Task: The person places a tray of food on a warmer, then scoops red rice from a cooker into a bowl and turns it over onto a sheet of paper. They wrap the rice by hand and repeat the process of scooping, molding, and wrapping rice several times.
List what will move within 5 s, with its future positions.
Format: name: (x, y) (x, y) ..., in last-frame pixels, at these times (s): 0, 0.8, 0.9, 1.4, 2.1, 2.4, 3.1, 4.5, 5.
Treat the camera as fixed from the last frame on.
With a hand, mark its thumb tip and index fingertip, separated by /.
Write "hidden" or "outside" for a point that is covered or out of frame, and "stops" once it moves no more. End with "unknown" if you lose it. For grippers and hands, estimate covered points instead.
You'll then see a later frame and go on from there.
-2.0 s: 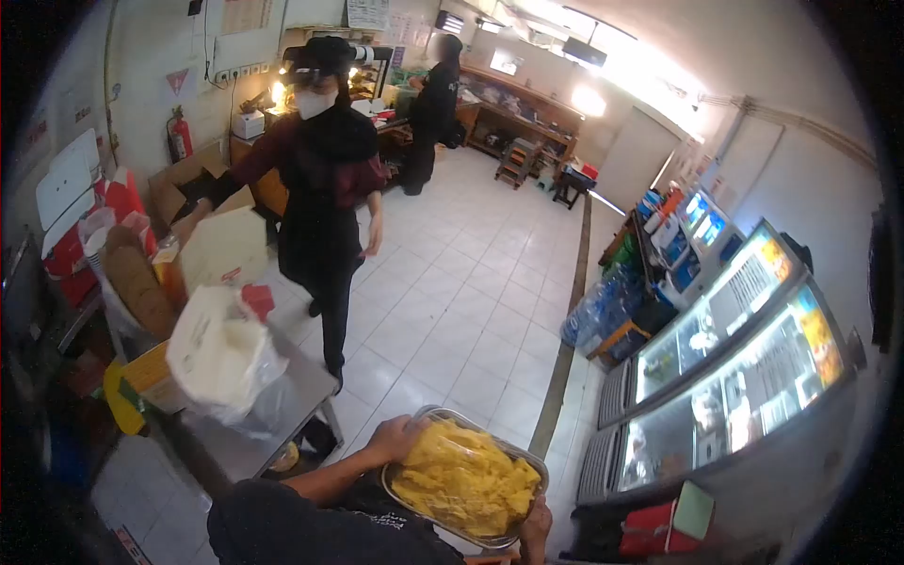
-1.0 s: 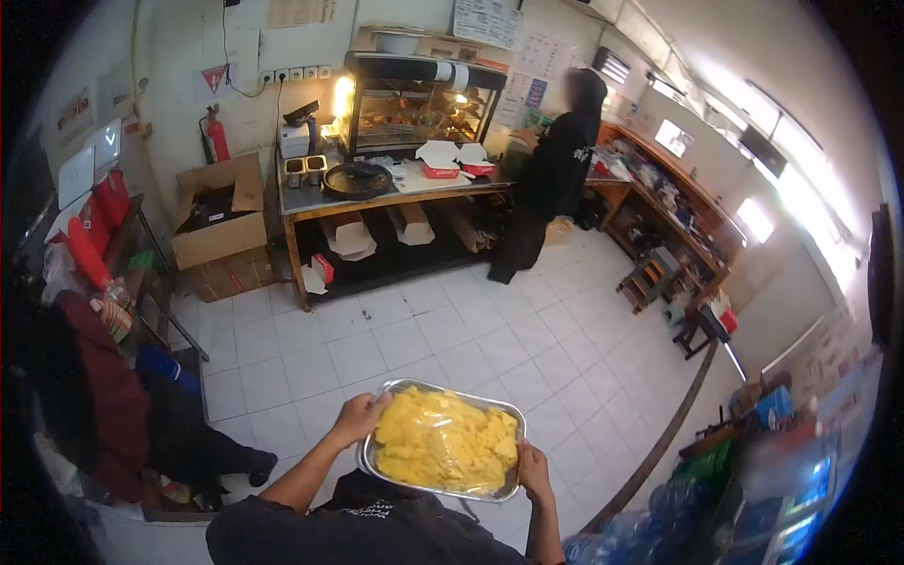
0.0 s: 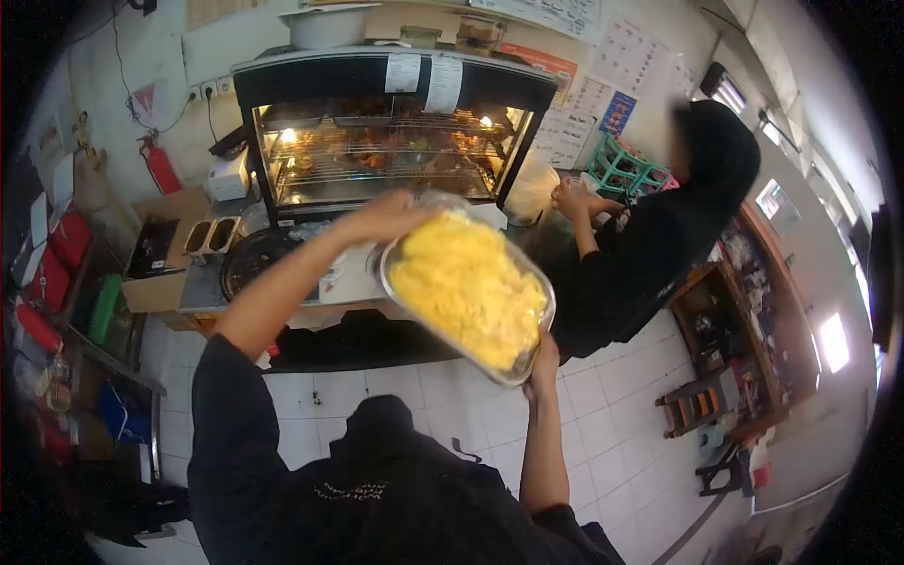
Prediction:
metal tray of yellow food: (468, 291) (563, 34) (562, 32) (549, 61) (516, 59) (515, 61) hidden hidden hidden
left hand: (443, 211)/(408, 229) outside outside (539, 27)/(525, 25) (511, 26)/(499, 31) (505, 32)/(493, 27) (484, 33)/(475, 20) outside outside
right hand: (544, 328)/(527, 322) (611, 65)/(599, 64) (607, 58)/(598, 57) (594, 65)/(588, 67) (558, 64)/(552, 67) (560, 67)/(554, 70) (510, 78)/(511, 78) outside outside

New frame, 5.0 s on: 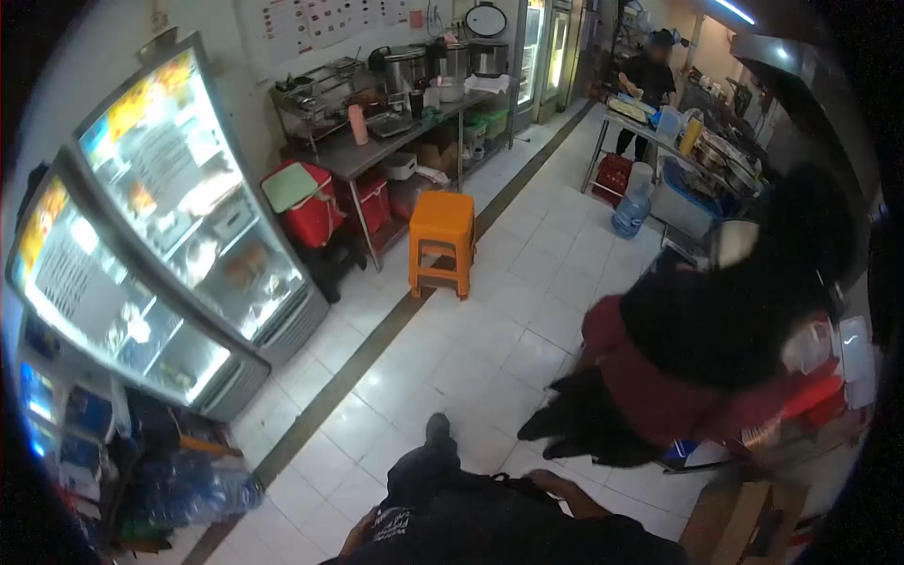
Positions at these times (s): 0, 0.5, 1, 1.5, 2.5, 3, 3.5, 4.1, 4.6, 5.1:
small white plastic bowl: hidden hidden hidden (509, 61) (497, 55) (495, 43) (495, 50) (500, 47) (486, 46) (483, 46)
left hand: (374, 494)/(380, 501) (472, 182)/(469, 184) (457, 215)/(454, 222) (492, 98)/(486, 97) (459, 83)/(452, 82) (481, 61)/(471, 59) (493, 51)/(485, 57) (508, 55)/(494, 60) (496, 54)/(482, 60) (490, 53)/(479, 61)
right hand: (522, 477)/(518, 480) (565, 361)/(559, 366) (585, 219)/(582, 223) (578, 148)/(576, 150) (502, 77)/(499, 72) (505, 66)/(497, 61) (482, 45)/(483, 46) (485, 42)/(485, 42) (484, 53)/(484, 54) (489, 53)/(488, 55)

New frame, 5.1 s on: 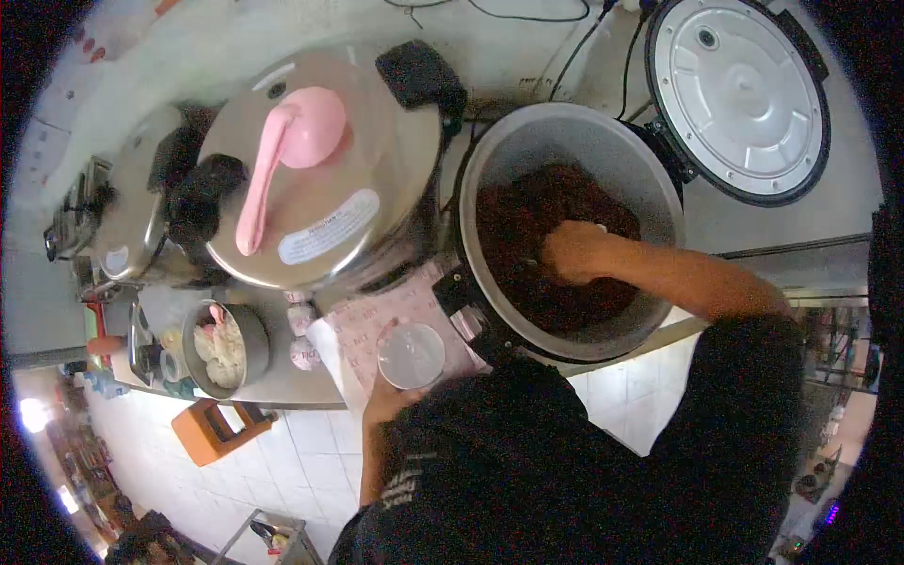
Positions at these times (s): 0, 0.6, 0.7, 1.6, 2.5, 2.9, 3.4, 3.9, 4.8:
small white plastic bowl: (411, 356) (422, 310) (464, 296) (623, 254) (437, 320) (530, 345) (646, 304) (603, 278) (624, 277)
white rice paddle: (544, 257) (568, 267) (579, 259) (627, 156) (559, 291) (594, 284) (599, 223) (597, 176) (600, 159)
left hand: (429, 386)/(398, 328) (365, 311)/(381, 268) (408, 286)/(418, 245) (536, 179)/(575, 192) (399, 318)/(405, 290) (455, 293)/(487, 258) (587, 199)/(615, 201) (556, 178)/(608, 195) (551, 182)/(593, 184)
right hand: (560, 272)/(560, 264) (592, 278)/(594, 280) (606, 266)/(603, 271) (668, 189)/(674, 195) (582, 294)/(587, 291) (618, 292)/(625, 294) (644, 320)/(649, 279) (644, 241)/(641, 250) (668, 222)/(659, 232)

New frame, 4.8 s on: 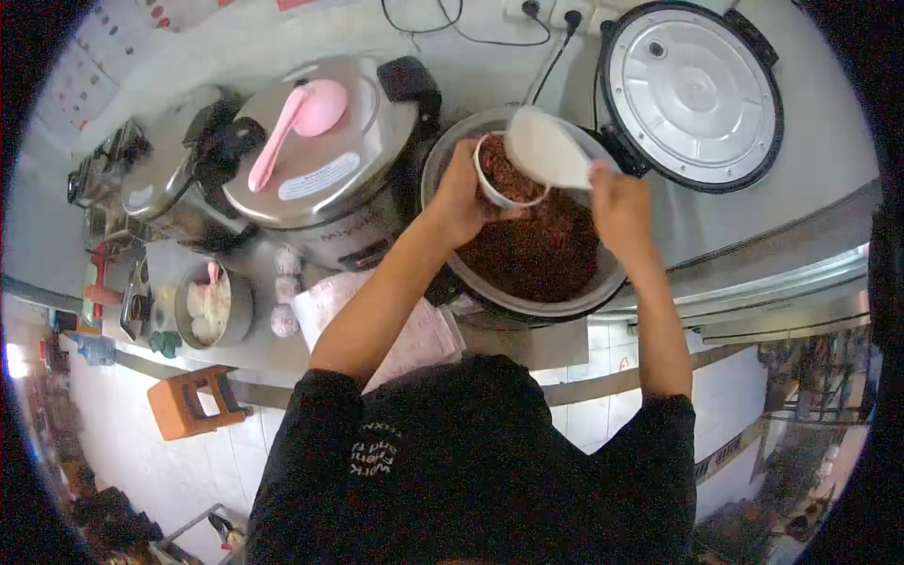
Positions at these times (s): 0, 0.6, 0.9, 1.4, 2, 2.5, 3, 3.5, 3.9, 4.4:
small white plastic bowl: (510, 169) (563, 163) (635, 200) (621, 305) (407, 320) (367, 324) (366, 325) (367, 325) (384, 328) (479, 347)
white rice paddle: (551, 151) (553, 196) (554, 217) stops
pink printed wrapping paper sheet: (410, 336) (410, 336) (410, 336) (410, 336) (410, 336) (410, 336) (410, 336) (410, 336) (410, 336) (351, 344)
left hand: (480, 139)/(520, 146) (513, 146)/(511, 128) (505, 186)/(509, 143) (351, 461)/(359, 440) (265, 472)/(288, 453) (288, 490)/(306, 471) (303, 471)/(321, 452) (361, 397)/(353, 372) (360, 395)/(361, 375) (329, 375)/(330, 370)
right hand: (583, 169)/(589, 192) (606, 156)/(562, 139) (658, 204)/(623, 185) (613, 324)/(558, 284) (394, 325)/(389, 309) (349, 342)/(349, 317) (349, 339)/(350, 315) (361, 342)/(357, 314) (378, 345)/(383, 318) (408, 381)/(416, 349)

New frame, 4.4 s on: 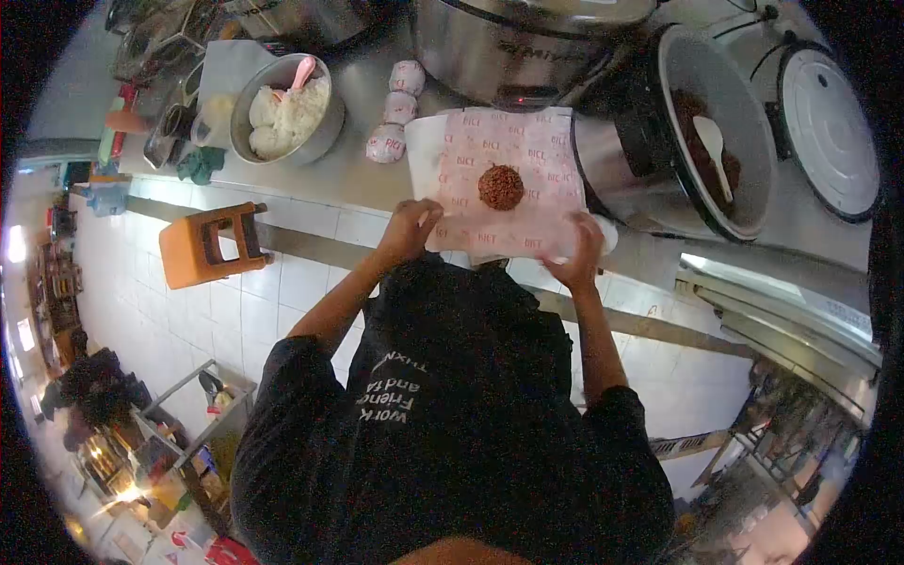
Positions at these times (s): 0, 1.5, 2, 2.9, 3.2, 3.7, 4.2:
pink printed wrapping paper sheet: (506, 184) (507, 188) (495, 206) (507, 182) (506, 145) (368, 137) hidden
left hand: (438, 218)/(439, 212) (487, 206)/(501, 193) (452, 213)/(466, 198) (482, 204)/(491, 162) (494, 184)/(480, 138) (294, 174)/(269, 157) (277, 151)/(264, 156)
right hand: (542, 247)/(567, 213) (524, 199)/(532, 178) (524, 224)/(523, 210) (509, 186)/(513, 185) (470, 155)/(489, 132) (344, 161)/(345, 121) (348, 72)/(335, 58)

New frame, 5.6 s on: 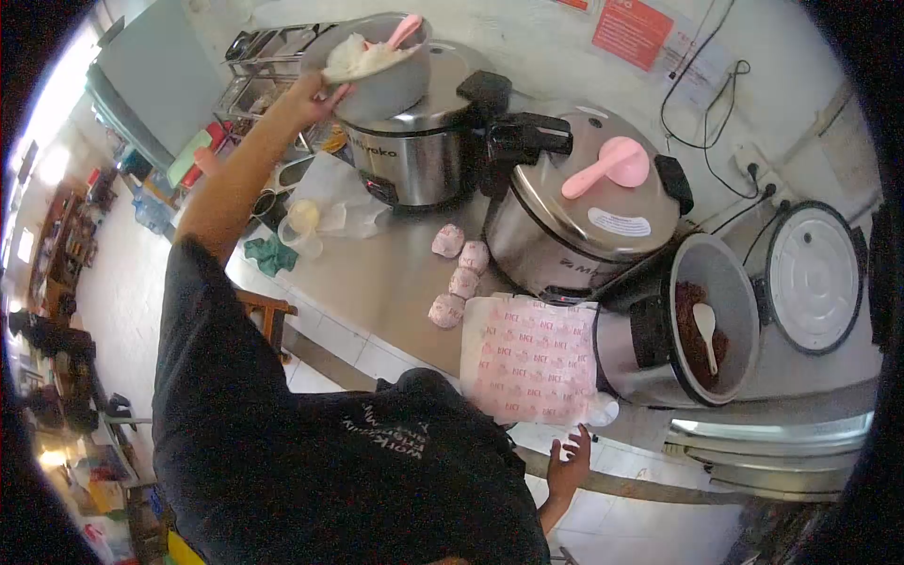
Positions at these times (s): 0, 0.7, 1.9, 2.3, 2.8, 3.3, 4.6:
small white plastic bowl: (602, 410) (605, 411) (564, 370) (586, 355) (578, 331) (726, 292) (746, 280)
white rice paddle: (705, 329) (705, 329) (712, 297) (688, 299) (678, 359) (728, 357) (732, 290)
metal bowl of white rice: (369, 68) (414, 55) stops
left hand: (332, 70)/(339, 73) (414, 282)/(421, 273) (553, 386)/(551, 379) (591, 358)/(586, 349) (577, 325)/(578, 313) (717, 275)/(717, 271) (743, 252)/(753, 276)
right hand: (557, 442)/(581, 426) (600, 401)/(632, 397) (724, 309)/(728, 309) (694, 301)/(698, 302) (687, 357)/(695, 356) (741, 356)/(738, 364) (749, 295)/(750, 304)

